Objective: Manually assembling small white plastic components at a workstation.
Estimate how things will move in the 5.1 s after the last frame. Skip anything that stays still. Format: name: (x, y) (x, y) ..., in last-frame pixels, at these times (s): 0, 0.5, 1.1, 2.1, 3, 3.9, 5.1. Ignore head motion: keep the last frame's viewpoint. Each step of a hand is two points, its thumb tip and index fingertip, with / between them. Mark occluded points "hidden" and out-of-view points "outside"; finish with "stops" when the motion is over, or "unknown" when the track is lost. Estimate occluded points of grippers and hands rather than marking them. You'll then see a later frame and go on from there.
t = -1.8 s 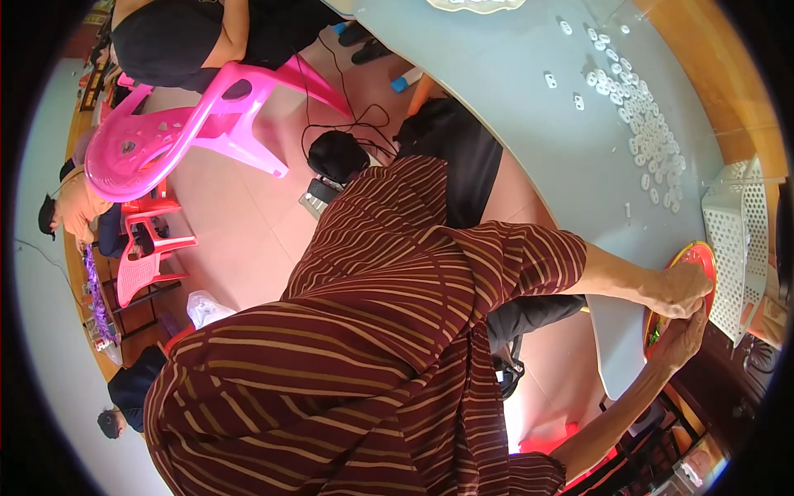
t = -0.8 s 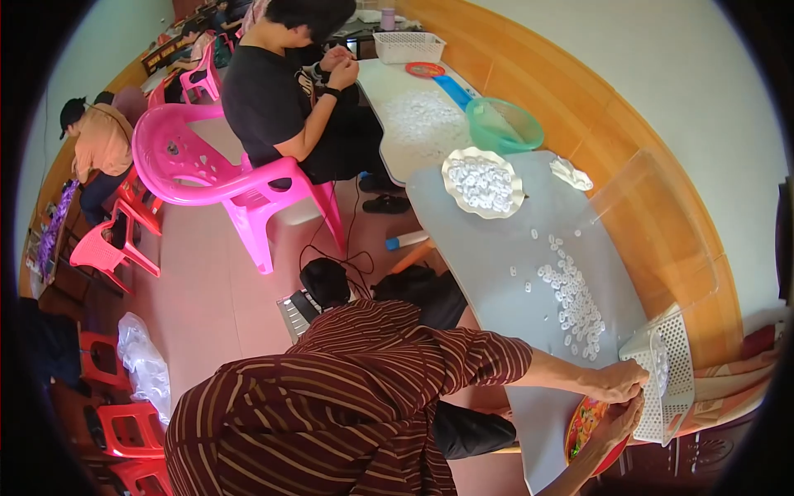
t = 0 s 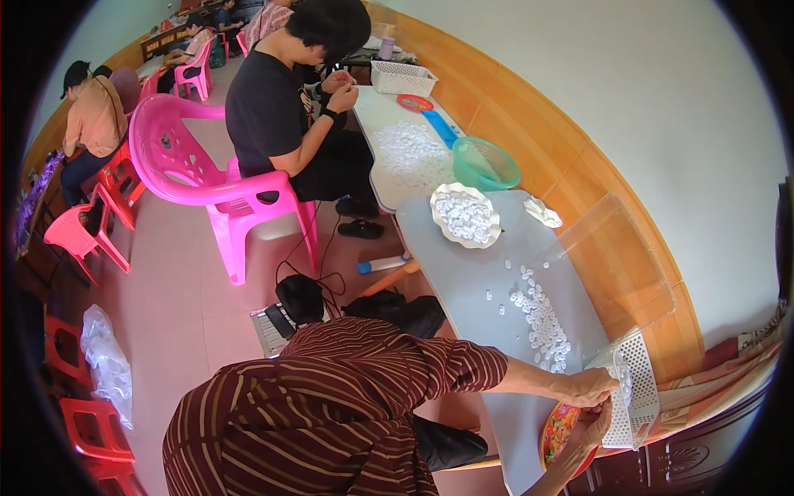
left hand: (606, 391)/(600, 392) (604, 394)/(600, 401) (592, 407)/(587, 410) (594, 411)/(586, 416) (587, 418)/(585, 416) (584, 422)/(581, 422) (582, 421)/(586, 421)
right hand: (610, 400)/(608, 392) (609, 406)/(605, 402) (595, 414)/(593, 408) (594, 421)/(587, 418) (587, 424)/(582, 421) (584, 428)/(579, 425) (589, 430)/(578, 431)

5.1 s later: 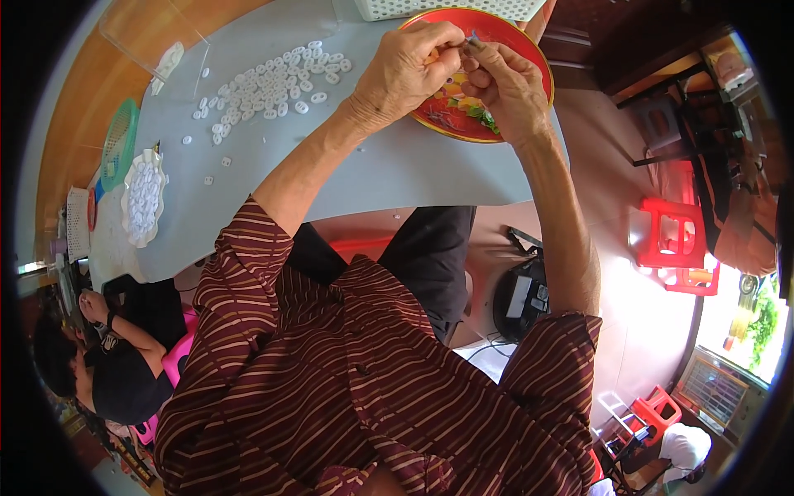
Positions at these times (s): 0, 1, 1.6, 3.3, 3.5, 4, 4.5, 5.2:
small white oval plastic piece: (226, 161) (226, 161) (226, 161) (226, 161) (226, 161) (238, 159) (251, 157) (278, 154)
left hand: (455, 51)/(458, 45) (456, 45)/(459, 62) (446, 57)/(449, 60) (273, 180)/(290, 196) (256, 197)/(272, 210) (248, 205)/(263, 215) (253, 163)/(263, 161) (275, 162)/(280, 157)
right hand: (480, 44)/(473, 61) (474, 54)/(464, 58) (470, 49)/(462, 59) (276, 108)/(274, 103) (244, 135)/(242, 131) (252, 153)/(250, 151) (258, 144)/(259, 142) (285, 152)/(286, 152)

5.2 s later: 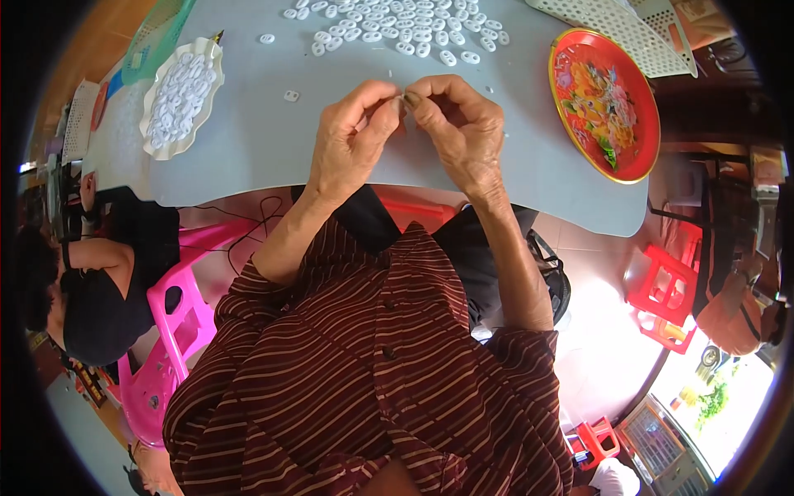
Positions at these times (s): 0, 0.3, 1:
small white oval plastic piece: (402, 98) (401, 101) (408, 118)
left hand: (396, 105)/(397, 101) (397, 107)/(407, 104) (401, 117)/(410, 121)
right hand: (413, 99)/(411, 99) (412, 103)/(414, 105) (567, 70)/(567, 67)

